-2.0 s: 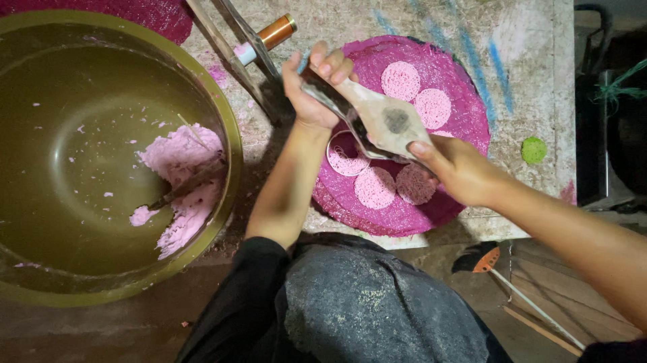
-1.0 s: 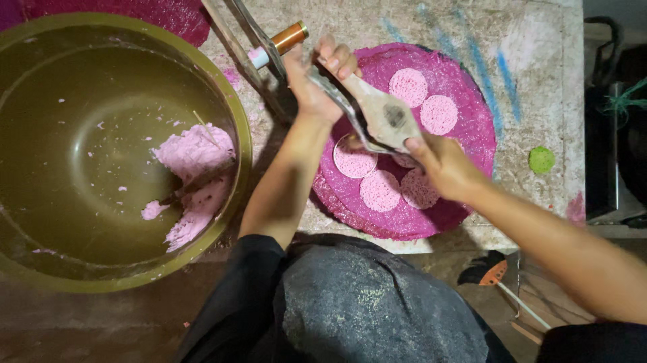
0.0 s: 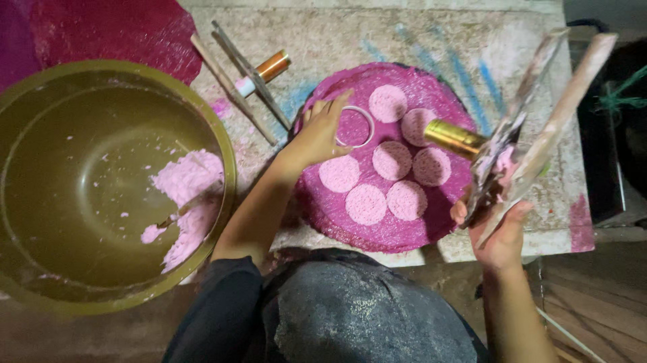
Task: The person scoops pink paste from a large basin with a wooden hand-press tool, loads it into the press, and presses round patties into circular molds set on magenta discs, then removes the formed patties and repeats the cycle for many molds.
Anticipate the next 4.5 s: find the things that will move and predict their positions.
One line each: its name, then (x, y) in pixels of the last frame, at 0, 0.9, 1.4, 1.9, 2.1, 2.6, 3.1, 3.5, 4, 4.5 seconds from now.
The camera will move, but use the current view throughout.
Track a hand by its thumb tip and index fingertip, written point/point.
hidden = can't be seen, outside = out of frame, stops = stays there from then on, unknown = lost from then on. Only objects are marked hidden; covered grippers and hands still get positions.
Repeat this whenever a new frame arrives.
wooden press plunger with white piston: (538, 151) (361, 105) (367, 92) (423, 81) (394, 120) (314, 335) (204, 196) (19, 199) (41, 216) (37, 218)
wooden press handle with brass barrel: (487, 156) (347, 131) (353, 114) (399, 102) (361, 149) (268, 356) (148, 264) (67, 270) (89, 279) (84, 280)
flat wooden spatula: (192, 205) (192, 205) (192, 205) (192, 205) (192, 205) (192, 205) (186, 207) (182, 209) (182, 218) (217, 175)
lump of pink paste: (192, 197) (192, 197) (192, 197) (192, 197) (192, 197) (192, 197) (192, 197) (192, 197) (192, 197) (199, 216)
left hand: (353, 154)/(353, 87) (259, 43)/(290, 67) (267, 20)/(296, 46) (335, 30)/(374, 27) (379, 166)/(394, 130) (277, 332)/(296, 302) (163, 280)/(184, 246) (87, 251)/(71, 246) (107, 250)/(76, 244) (96, 250)/(48, 244)
right hand: (536, 206)/(487, 176) (385, 119)/(394, 139) (388, 109)/(399, 118) (452, 100)/(453, 113) (435, 184)/(450, 144) (325, 346)/(345, 301) (203, 150)/(169, 171) (187, 204)/(180, 192) (182, 226)/(176, 210) (231, 178)/(232, 173)

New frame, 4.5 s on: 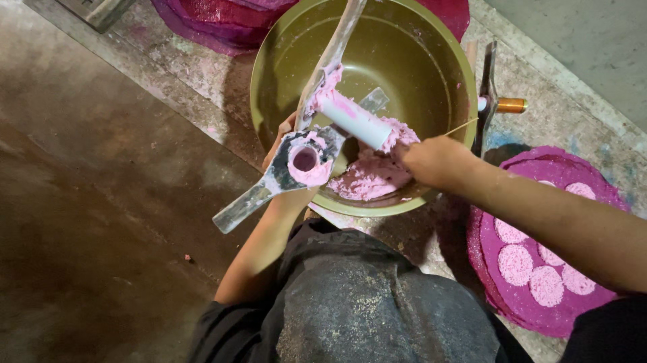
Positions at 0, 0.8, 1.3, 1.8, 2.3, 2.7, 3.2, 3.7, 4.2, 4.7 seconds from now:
wooden press plunger with white piston: (323, 91) (348, 80) (399, 129) (347, 37) (367, 56) (391, 110) (390, 109) (327, 25) (565, 184) (556, 361)
wooden press handle with brass barrel: (304, 159) (322, 148) (357, 166) (327, 111) (335, 125) (341, 147) (346, 142) (313, 85) (434, 194) (514, 303)
flat wooden spatula: (396, 149) (416, 180) (398, 171) (382, 162) (415, 151) (401, 165) (391, 156) (378, 157) (396, 155) (414, 152)
lump of pink paste: (374, 171) (382, 167) (382, 160) stops
left hand: (331, 145)/(309, 114) (341, 143)/(316, 102) (371, 175)/(368, 138) (344, 115)/(327, 79) (351, 118)/(322, 56) (353, 149)/(352, 118) (343, 153)/(358, 111) (332, 107)/(299, 38) (439, 236)/(466, 225) (498, 309)/(505, 299)
right hand: (414, 162)/(414, 158) (471, 203)/(449, 188) (438, 197)/(419, 178) (410, 187)/(402, 158) (439, 166)/(421, 157) (447, 187)/(432, 172) (423, 181)/(415, 165) (394, 173)/(387, 152) outside/(546, 91) outside/(598, 345)

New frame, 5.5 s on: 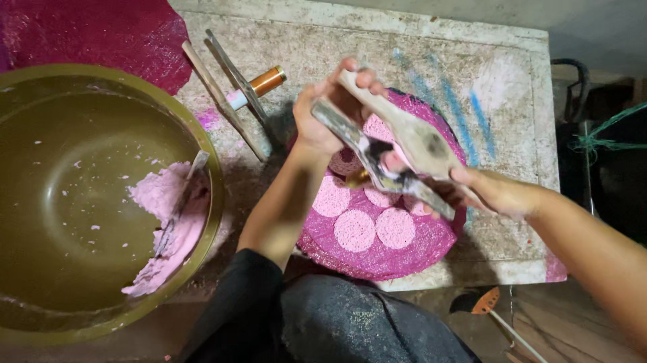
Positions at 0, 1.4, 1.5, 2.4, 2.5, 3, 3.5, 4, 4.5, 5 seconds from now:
wooden press plunger with white piston: (425, 144) (462, 151) (475, 166) (528, 223) (535, 234) (478, 227) (491, 235) stops
wooden press handle with brass barrel: (382, 169) (415, 141) (426, 148) (479, 191) (488, 196) (502, 222) stops
white ring mold: (346, 159) (346, 159) (346, 159) (349, 152) (349, 148) (263, 232) (270, 242) hidden hidden hidden
round magenta sheet with pink patties: (380, 187) (380, 187) (380, 187) (380, 187) (380, 187) (380, 187) (380, 187) (378, 184) (373, 180) (447, 149)
left hand: (319, 82)/(353, 71) (342, 162)/(346, 144) (337, 166)/(338, 163) (355, 173)/(335, 116) (351, 174)/(323, 116) (272, 248)/(244, 207) (298, 184)/(286, 152) (305, 158)/(299, 156) (300, 163)/(313, 146) (405, 125)/(424, 84)
right hand: (455, 168)/(421, 182) (474, 184)/(422, 160) (480, 204)/(426, 174) (507, 260)/(464, 208) (520, 263)/(474, 213) (470, 248)/(514, 251) (450, 174)/(458, 165) (444, 160)/(453, 158) (447, 173)/(450, 170) (543, 128)/(540, 128)

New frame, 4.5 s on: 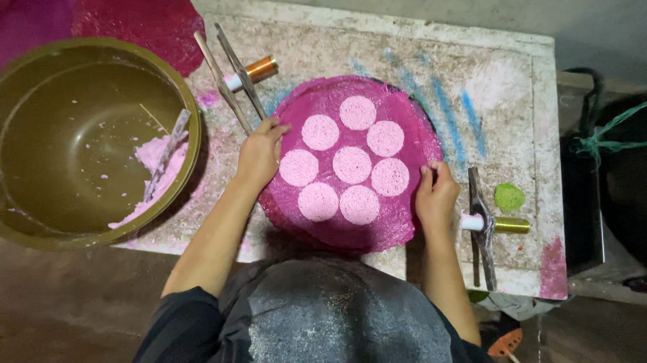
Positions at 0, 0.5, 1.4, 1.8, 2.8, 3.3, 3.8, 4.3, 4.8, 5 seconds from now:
wooden press plunger with white piston: (460, 222) (460, 222) (460, 222) (482, 222) (397, 189) (326, 152) (307, 154) (295, 148) (310, 146) (317, 146)
wooden press handle with brass barrel: (484, 224) (484, 224) (484, 224) (507, 229) (379, 179) (326, 188) (312, 182) (296, 171) (310, 169) (319, 167)
white ring mold: hidden hidden hidden (235, 201) (311, 182) stops
round magenta sheet with pink patties: (351, 164) (424, 139) (493, 97) stops
left hand: (278, 138)/(291, 123) (370, 103)/(388, 64) (248, 204)/(240, 181) (235, 224)/(233, 218) (314, 170)/(319, 131) (260, 95)/(281, 96) (259, 104)/(272, 106) (240, 85)/(258, 92) (260, 83)/(276, 91) (263, 82)/(280, 89)
right hand: (425, 163)/(429, 161) (519, 116)/(517, 117) (426, 270)/(495, 242) (469, 261)/(497, 257) (414, 246)/(397, 224) (392, 176)/(390, 196) (363, 177)/(379, 216) (342, 173)/(356, 198) (359, 169)/(369, 195) (363, 168)/(374, 191)

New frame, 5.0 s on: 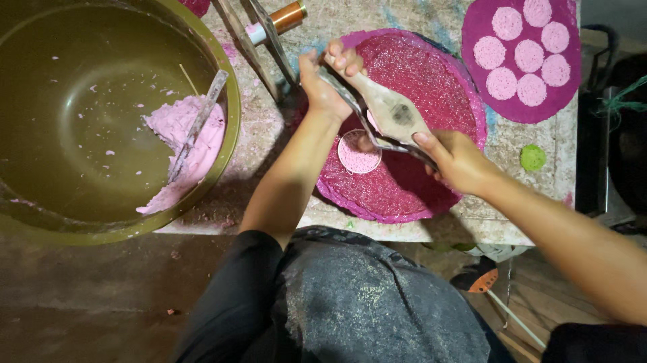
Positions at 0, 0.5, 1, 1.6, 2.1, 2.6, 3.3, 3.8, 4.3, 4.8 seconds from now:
wooden press plunger with white piston: (395, 114) (484, 149) (519, 179) (532, 183) (458, 133) (374, 77) (366, 74) (417, 49) (357, 220) (282, 193)
wooden press handle with brass barrel: (376, 136) (440, 134) (480, 165) (495, 169) (424, 130) (356, 104) (349, 94) (394, 72) (320, 205) (74, 183)
white ring mold: (359, 151) (359, 151) (359, 151) (360, 137) (354, 107) stops
left hand: (312, 36)/(334, 46) (342, 171)/(348, 165) (339, 158)/(340, 155) (360, 163)/(348, 89) (371, 96)/(345, 38) outside/(298, 22) outside/(299, 15) outside/(364, 2) (278, 254)/(299, 213) (122, 214)/(143, 196)
right hand: (418, 135)/(418, 157) (486, 202)/(448, 160) (504, 230)/(476, 189) (522, 228)/(497, 177) (472, 167)/(429, 178) (403, 89)/(410, 122) (389, 87)/(394, 95) (443, 70)/(455, 83) (375, 220)/(353, 168) (311, 171)/(298, 147)

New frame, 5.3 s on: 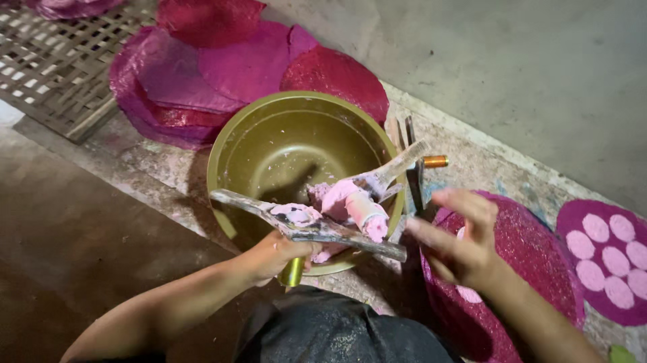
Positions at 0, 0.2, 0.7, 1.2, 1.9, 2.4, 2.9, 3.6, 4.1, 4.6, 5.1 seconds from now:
wooden press plunger with white piston: (356, 192) (356, 193) (278, 156) (273, 177) (277, 178) (262, 152) (338, 194) (281, 121) (287, 102) (332, 149) (322, 158)
wooden press handle with brass barrel: (298, 222) (295, 221) (244, 218) (262, 240) (269, 238) (253, 205) (302, 225) (264, 185) (288, 173) (304, 196) (290, 201)
flat wooden spatula: (376, 209) (376, 209) (342, 207) (348, 226) (339, 256) (353, 249) (340, 216) (320, 162) (338, 185) (345, 192) (331, 197)
left hand: (316, 248)/(319, 246) (312, 249)/(314, 245) (273, 228)/(261, 205) (289, 227)/(264, 194) (293, 223)/(272, 196) (276, 199)/(253, 170) (313, 230)/(313, 215) (282, 169)/(265, 146) (289, 171)/(282, 141) (301, 185)/(291, 146) (297, 204)/(294, 163)
right hand: (410, 236)/(407, 221) (405, 241)/(382, 236) (359, 207)/(349, 193) (389, 222)/(379, 213) (376, 262)/(354, 255) (400, 261)/(380, 247) (362, 236)/(352, 226) (353, 202)/(350, 164) (349, 202)/(345, 179) (355, 199)/(349, 194) (382, 210)/(371, 199)

